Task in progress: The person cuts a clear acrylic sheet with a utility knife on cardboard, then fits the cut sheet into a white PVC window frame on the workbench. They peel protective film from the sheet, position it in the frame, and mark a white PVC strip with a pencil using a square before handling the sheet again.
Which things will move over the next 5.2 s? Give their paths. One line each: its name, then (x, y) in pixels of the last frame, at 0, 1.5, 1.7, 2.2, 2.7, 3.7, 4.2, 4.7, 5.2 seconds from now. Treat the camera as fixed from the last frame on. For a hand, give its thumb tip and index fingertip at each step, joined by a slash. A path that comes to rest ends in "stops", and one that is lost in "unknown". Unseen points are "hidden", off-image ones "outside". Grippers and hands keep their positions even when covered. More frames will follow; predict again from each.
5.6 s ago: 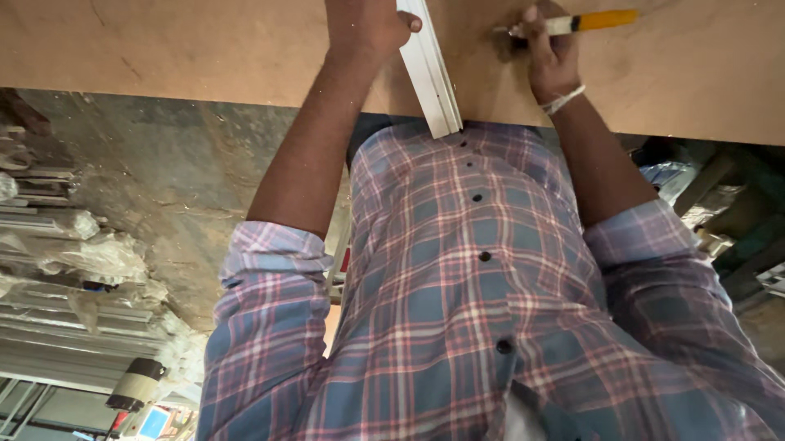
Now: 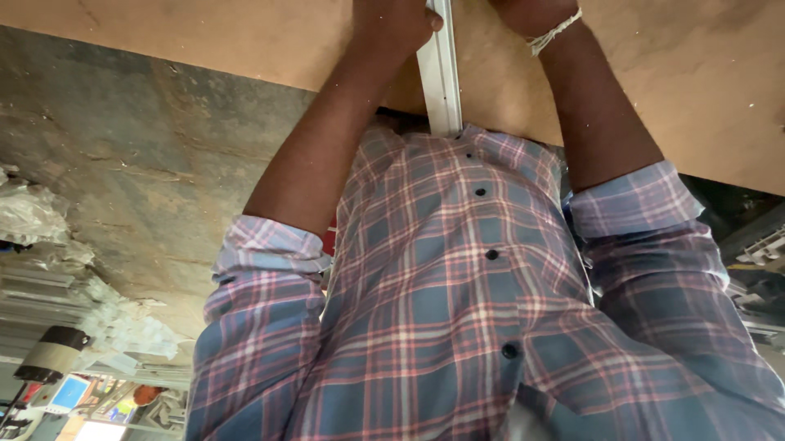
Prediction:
white PVC strip: hidden (419, 49) (413, 28) outside outside outside stops
clear acrylic sheet: hidden hidden hidden outside outside (399, 37) (474, 45) (525, 78) (474, 58)

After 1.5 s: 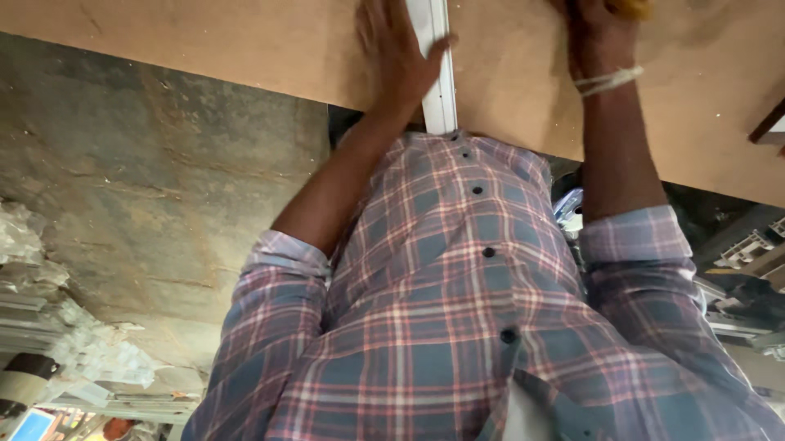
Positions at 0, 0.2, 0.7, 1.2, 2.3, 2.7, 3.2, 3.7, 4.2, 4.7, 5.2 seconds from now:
white PVC strip: (433, 43) (428, 23) outside outside outside stops
yellow-handled cutter: (628, 7) (628, 18) outside stops
clear acrylic sheet: hidden hidden outside outside (407, 40) (479, 48) (535, 70) (485, 53) (470, 61) (507, 47) (505, 29)
left hand: (458, 39)/outside (449, 42)/outside (513, 21)/outside (419, 89)/(424, 35) (252, 49)/(248, 35) (323, 32)/(329, 28) (273, 46)/(301, 16) (230, 28)/outside (231, 37)/(258, 11) (266, 42)/(297, 8) (209, 45)/(295, 3)
right hand: outside (633, 3)/(613, 10) (525, 42)/outside (514, 32)/outside (522, 46)/(526, 47) (610, 81)/(609, 83) (718, 135)/(706, 124) (666, 119)/(656, 98) (637, 122)/(632, 104) (685, 106)/(675, 85) (696, 86)/(681, 64)

